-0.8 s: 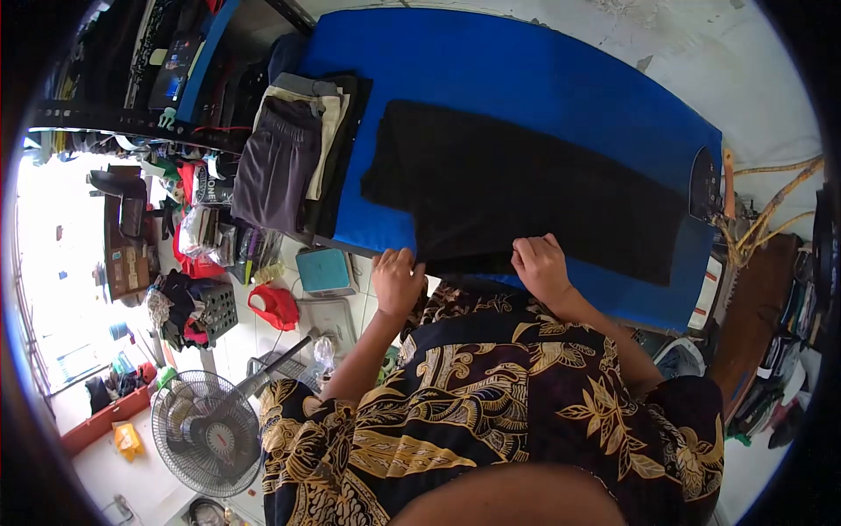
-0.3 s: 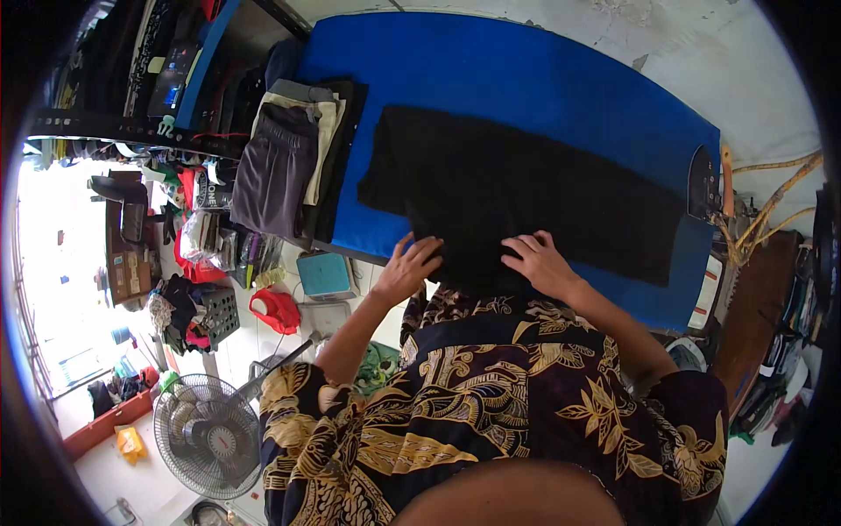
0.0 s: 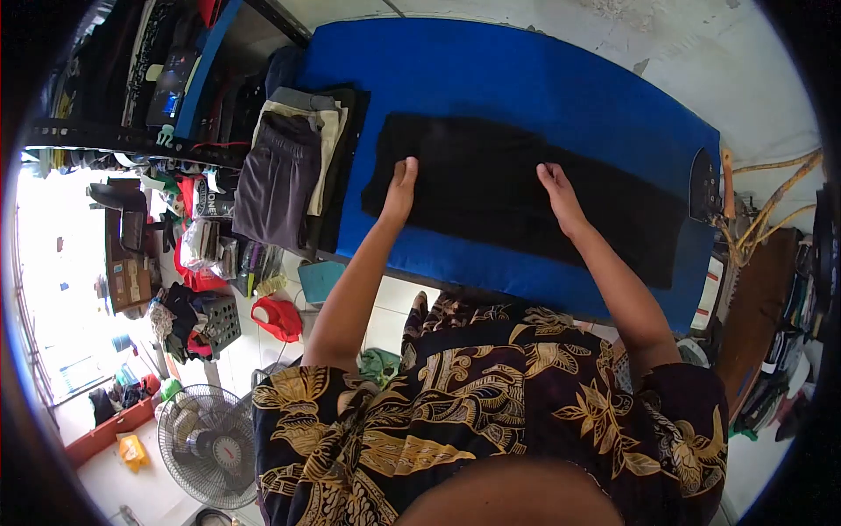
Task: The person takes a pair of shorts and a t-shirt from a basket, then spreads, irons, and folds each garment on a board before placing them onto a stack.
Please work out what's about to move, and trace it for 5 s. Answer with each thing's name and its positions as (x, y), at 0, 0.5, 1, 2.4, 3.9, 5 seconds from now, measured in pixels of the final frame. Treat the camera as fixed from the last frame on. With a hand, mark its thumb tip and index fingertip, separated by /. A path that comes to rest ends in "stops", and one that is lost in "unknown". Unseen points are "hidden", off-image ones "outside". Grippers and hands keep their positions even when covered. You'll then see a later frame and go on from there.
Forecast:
black t-shirt: (513, 191) (516, 193) (528, 206) (528, 206) (470, 174) (464, 177)
steam iron with wooden handle: (708, 185) (708, 185) (708, 185) (461, 154) (709, 222) (709, 222)
left hand: (425, 177)/(417, 172) (464, 192)/(464, 185) (449, 160)/(437, 136) (376, 161)/(370, 162) (366, 128)/(435, 129) (427, 160)/(419, 153)
right hand: (534, 177)/(539, 174) (501, 193)/(499, 186) (589, 173)/(616, 136) (469, 145)/(487, 138) (519, 193)/(517, 133) (544, 178)/(550, 169)

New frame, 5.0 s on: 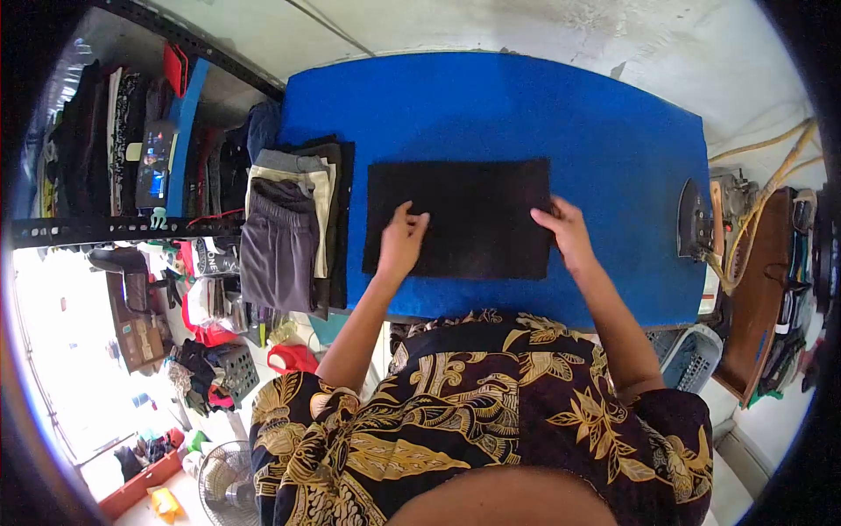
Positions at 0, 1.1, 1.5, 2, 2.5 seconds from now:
black t-shirt: (459, 220) (591, 190) (588, 199) stops
steam iron with wooden handle: (696, 221) (691, 196) (629, 124) (575, 127) (596, 274)
left hand: (420, 209)/(411, 201) (561, 110)/(551, 103) (557, 100)/(555, 96) (539, 273)/(525, 272) (492, 267)/(487, 258)
right hand: (536, 213)/(541, 201) (701, 193)/(699, 196) (640, 127)/(642, 124) (584, 122)/(585, 116) (598, 276)/(598, 256)

